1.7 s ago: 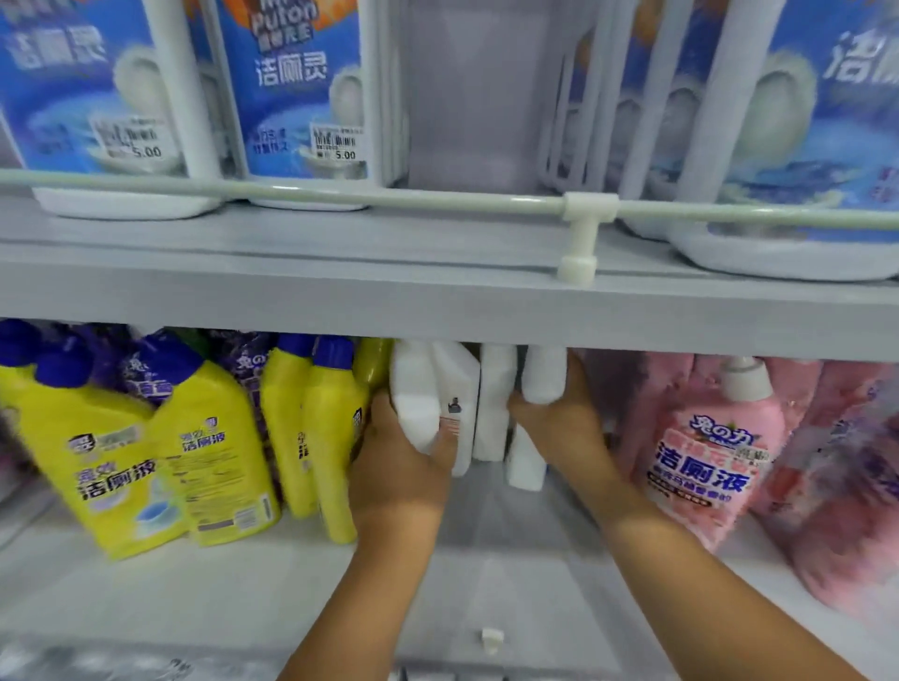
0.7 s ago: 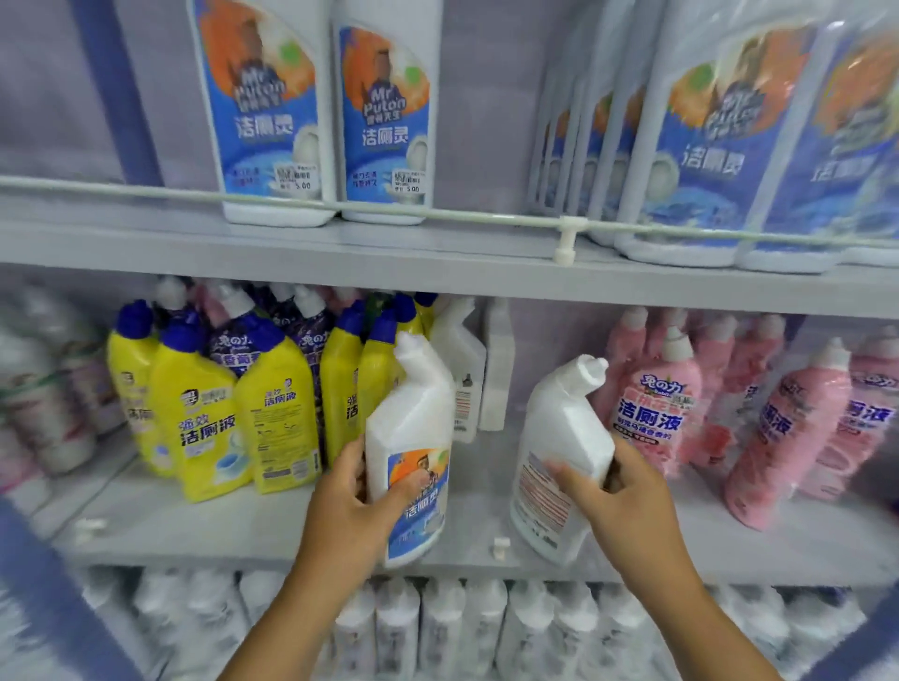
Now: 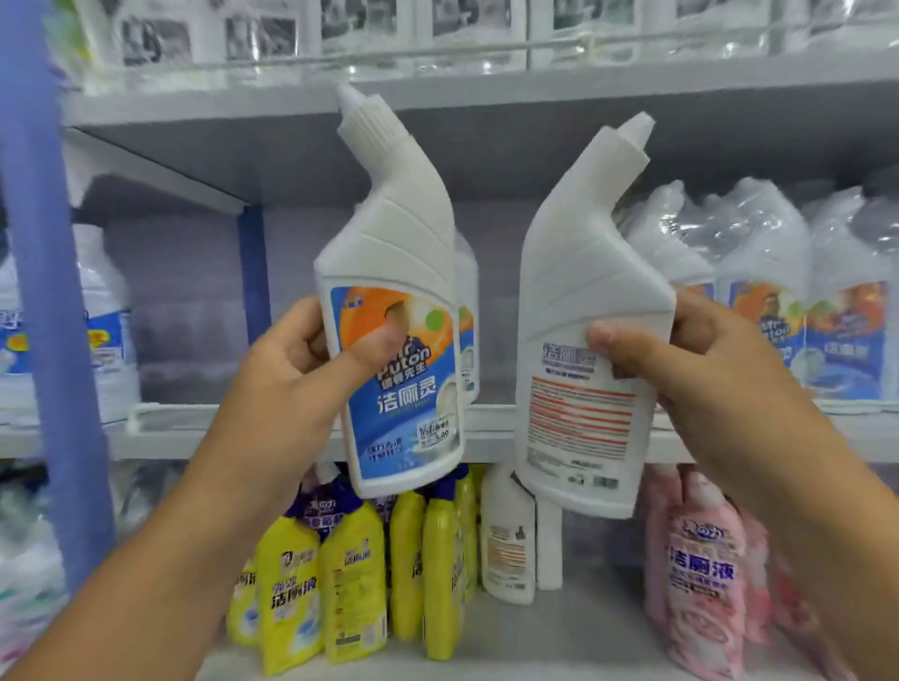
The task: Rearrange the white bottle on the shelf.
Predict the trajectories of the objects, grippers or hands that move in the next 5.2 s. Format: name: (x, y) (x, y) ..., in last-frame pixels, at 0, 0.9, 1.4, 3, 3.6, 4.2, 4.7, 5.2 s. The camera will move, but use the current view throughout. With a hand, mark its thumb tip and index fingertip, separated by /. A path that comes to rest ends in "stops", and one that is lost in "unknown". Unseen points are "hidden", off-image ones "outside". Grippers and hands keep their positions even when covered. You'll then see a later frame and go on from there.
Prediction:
white angled-neck cleaner bottle: (393, 323) (379, 328) (369, 338) (368, 342) (370, 341) (374, 346) stops
white angled-neck cleaner bottle: (590, 344) (486, 331) (486, 331) (452, 334) stops
left hand: (392, 337)/(390, 313) (366, 310)/(364, 304) (349, 321)/(336, 315) (342, 332)/(342, 330) (274, 249)/(323, 292) unknown
right hand: (607, 344)/(589, 307) (478, 299)/(475, 304) (461, 299)/(490, 300) (426, 297)/(456, 283) (516, 217)/(504, 257) unknown

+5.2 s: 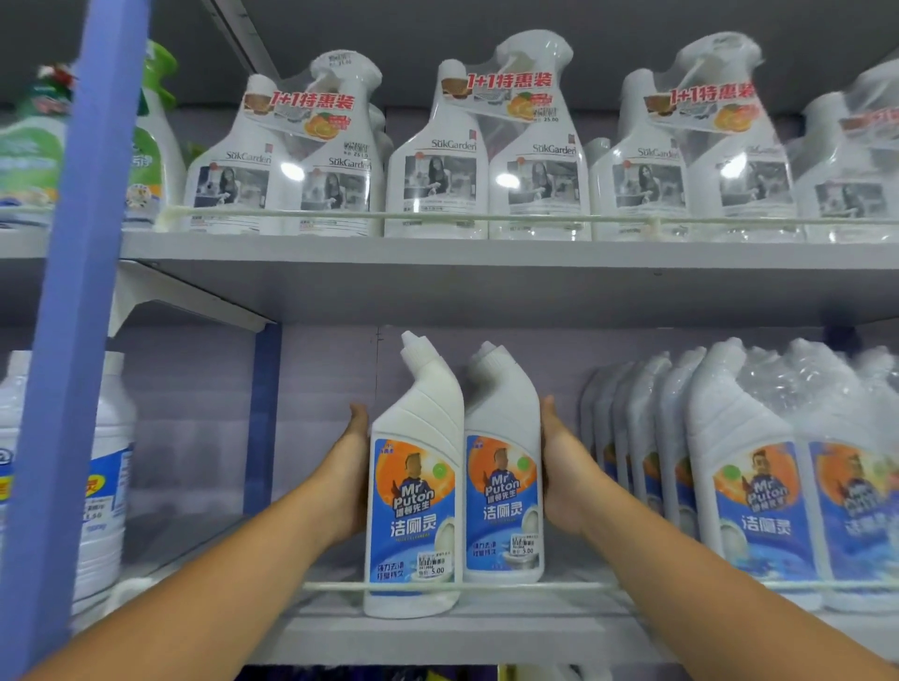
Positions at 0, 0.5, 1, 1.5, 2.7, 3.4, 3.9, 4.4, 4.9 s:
white angled-neck cleaner bottle: (414, 491) (416, 489) (418, 487) (426, 486) (436, 489) stops
left hand: (365, 400)/(421, 453) (390, 423)/(422, 458) (412, 477)/(386, 445) (418, 484)/(395, 461) outside outside outside outside outside
right hand: (547, 398)/(492, 430) (548, 396)/(491, 434) (504, 467)/(508, 457) (503, 468)/(509, 463) outside (570, 655)/(577, 649) outside/(614, 663) outside outside

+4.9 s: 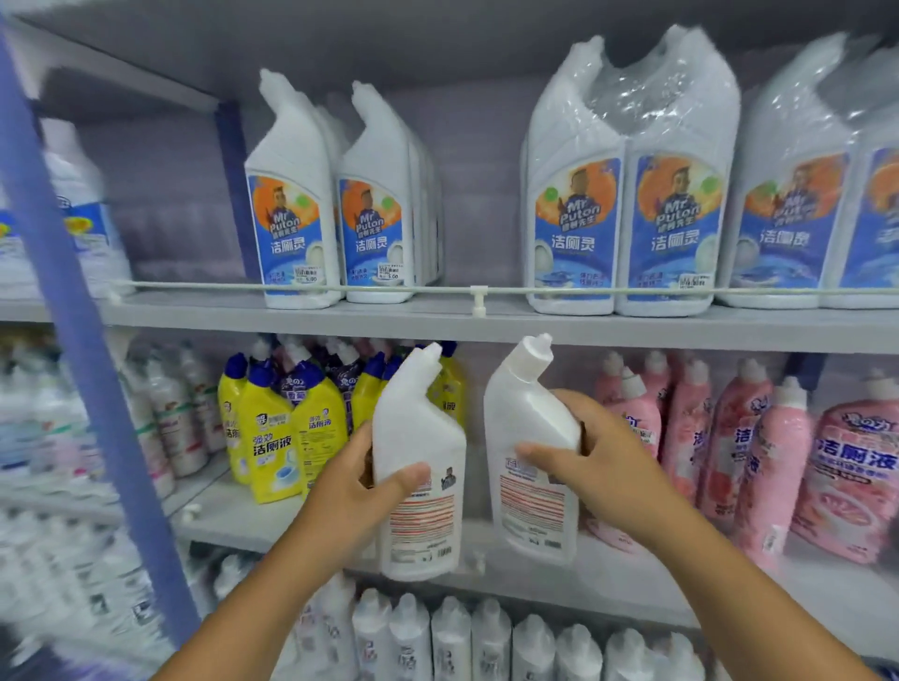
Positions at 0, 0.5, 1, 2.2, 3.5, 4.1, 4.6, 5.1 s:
white angled-neck cleaner bottle: (419, 470) (337, 123) (363, 159) (441, 210) (394, 217) (361, 216) stops
white angled-neck cleaner bottle: (532, 456) (489, 122) (448, 188) (446, 185) (446, 185) (446, 185) (466, 215) (478, 216)
left hand: (421, 464)/(411, 425) (333, 90)/(323, 60) (363, 127)/(350, 104) (391, 198)/(417, 193) (274, 177)/(249, 149) (270, 214)/(282, 220) stops
right hand: (519, 452)/(525, 408) (483, 94)/(485, 56) (428, 145)/(445, 128) (402, 148)/(437, 147) (379, 216)/(392, 206) (348, 219)/(378, 209) (442, 127)/(459, 161) (443, 125)/(474, 124)

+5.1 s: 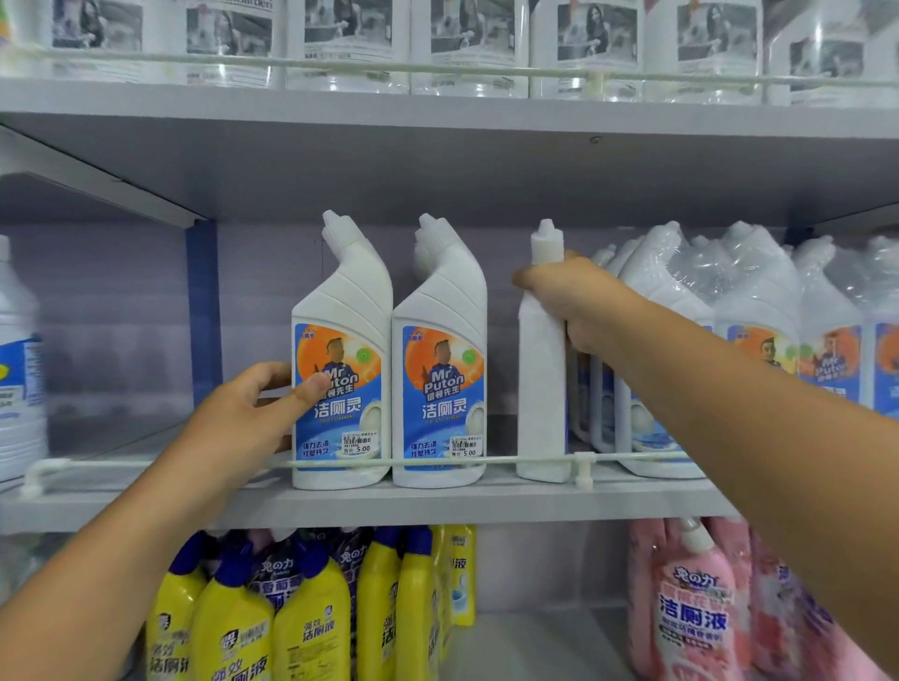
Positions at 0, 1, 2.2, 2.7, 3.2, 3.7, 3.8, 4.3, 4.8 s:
white angled-neck cleaner bottle: (341, 368) (340, 368) (335, 371) (335, 377) (332, 371) (333, 368) (335, 369) (387, 387) (387, 387)
white angled-neck cleaner bottle: (542, 362) (535, 368) stops
left hand: (322, 373)/(314, 372) (333, 382)/(319, 378) (249, 303)/(329, 350) (262, 307)/(343, 347) (293, 312)/(333, 341) (320, 379)/(310, 376) (325, 389)/(309, 368) (601, 619)/(533, 528) (720, 658)/(669, 615)
right hand: (513, 275)/(532, 273) (523, 360)/(524, 358) (565, 305)/(496, 339) (526, 324)/(483, 347) (546, 315)/(502, 340) (520, 371)/(522, 369) (531, 379)/(538, 367) (711, 542)/(710, 489) (825, 650)/(826, 616)

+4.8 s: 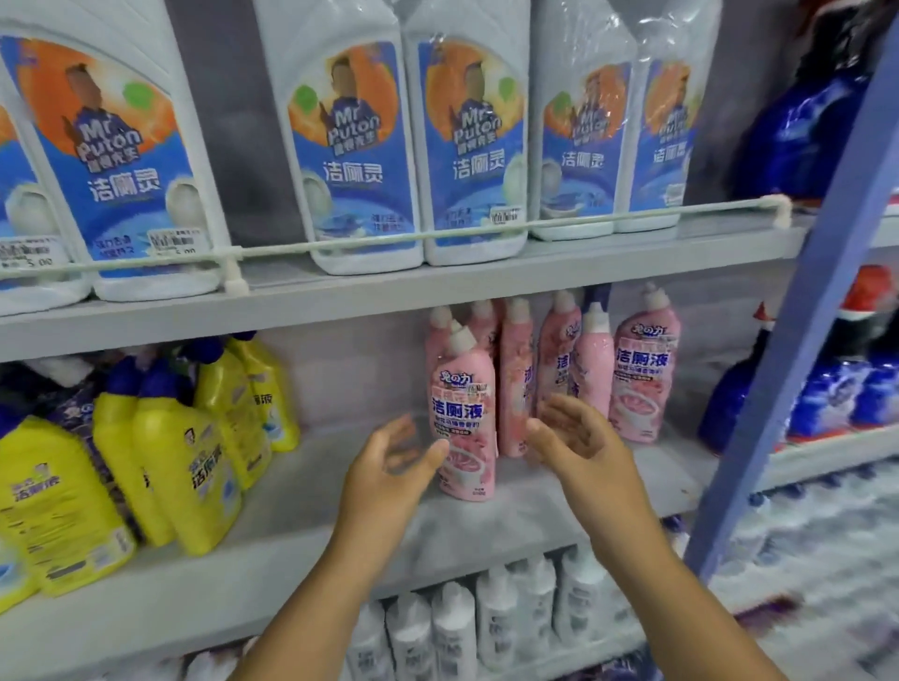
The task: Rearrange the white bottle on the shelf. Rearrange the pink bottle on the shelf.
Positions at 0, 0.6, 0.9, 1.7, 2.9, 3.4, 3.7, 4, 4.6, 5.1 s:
pink toilet cleaner bottle: (464, 414) (463, 413) (409, 427) (340, 429) stops
pink toilet cleaner bottle: (593, 368) (579, 387) (541, 398) (467, 387) stops
pink toilet cleaner bottle: (643, 365) (643, 365) (643, 365) (643, 365) (599, 346) (593, 344) (600, 340) (600, 340) (598, 340) (593, 342)
pink toilet cleaner bottle: (558, 351) (558, 351) (558, 351) (558, 351) (558, 351) (558, 351) (558, 351) (516, 333) (508, 341) (506, 341)
left hand: (449, 443)/(419, 414) (477, 427)/(455, 404) (427, 436)/(402, 413) (562, 448)/(539, 418) (565, 388)/(520, 364) (562, 400)/(540, 384) (524, 433)/(498, 415) (486, 427)/(472, 414) (511, 387)/(492, 373) (514, 374)/(482, 375)
right hand: (529, 422)/(545, 393) (557, 409)/(590, 390) (534, 430)/(539, 405) (591, 403)/(597, 393) (602, 364)/(607, 352) (587, 372)/(615, 359) (499, 385)/(506, 357) (481, 382)/(484, 353) (600, 363)/(607, 356) (569, 382)/(595, 354)

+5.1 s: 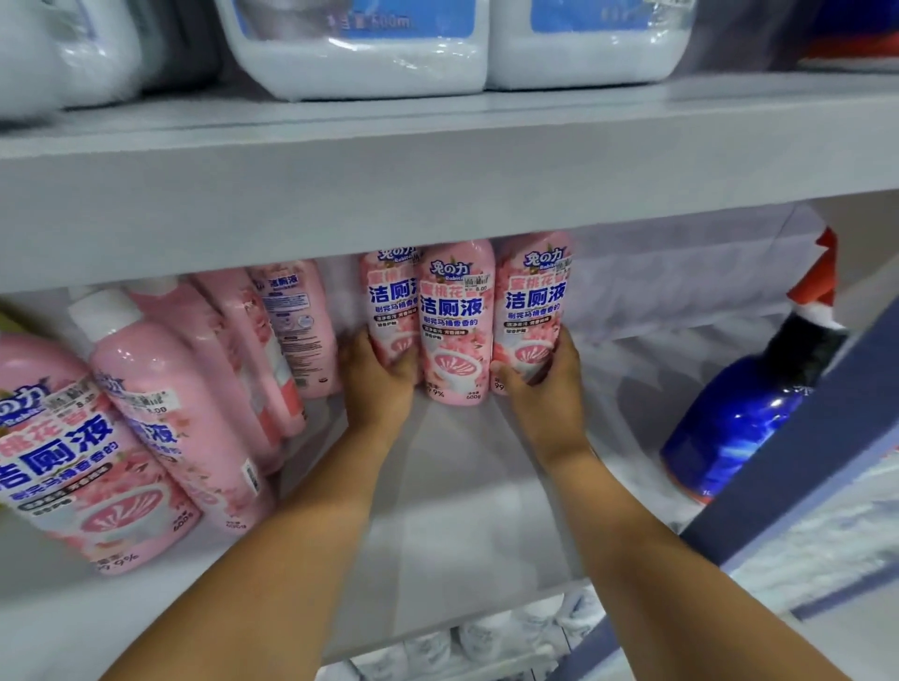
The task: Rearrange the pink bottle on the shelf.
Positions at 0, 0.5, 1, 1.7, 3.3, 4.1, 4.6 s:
pink toilet cleaner bottle: (176, 418) (176, 418) (176, 418) (176, 418) (176, 418) (176, 418) (101, 462)
pink toilet cleaner bottle: (531, 306) (537, 311) (508, 309) (509, 306) (502, 320) (504, 305) (475, 296)
pink toilet cleaner bottle: (392, 302) (359, 335) (359, 333) (359, 326) (360, 322) (359, 323) (305, 317)
left hand: (413, 348)/(378, 342) (379, 394)/(354, 366) (376, 392)/(349, 361) (376, 375)/(350, 355) (381, 373)/(353, 349) (380, 378)/(355, 361) outside
right hand: (489, 364)/(536, 322) (497, 368)/(545, 333) (473, 369)/(518, 330) (474, 354)/(522, 317) (434, 221)/(443, 230) (489, 343)/(527, 312) (173, 465)/(197, 415)

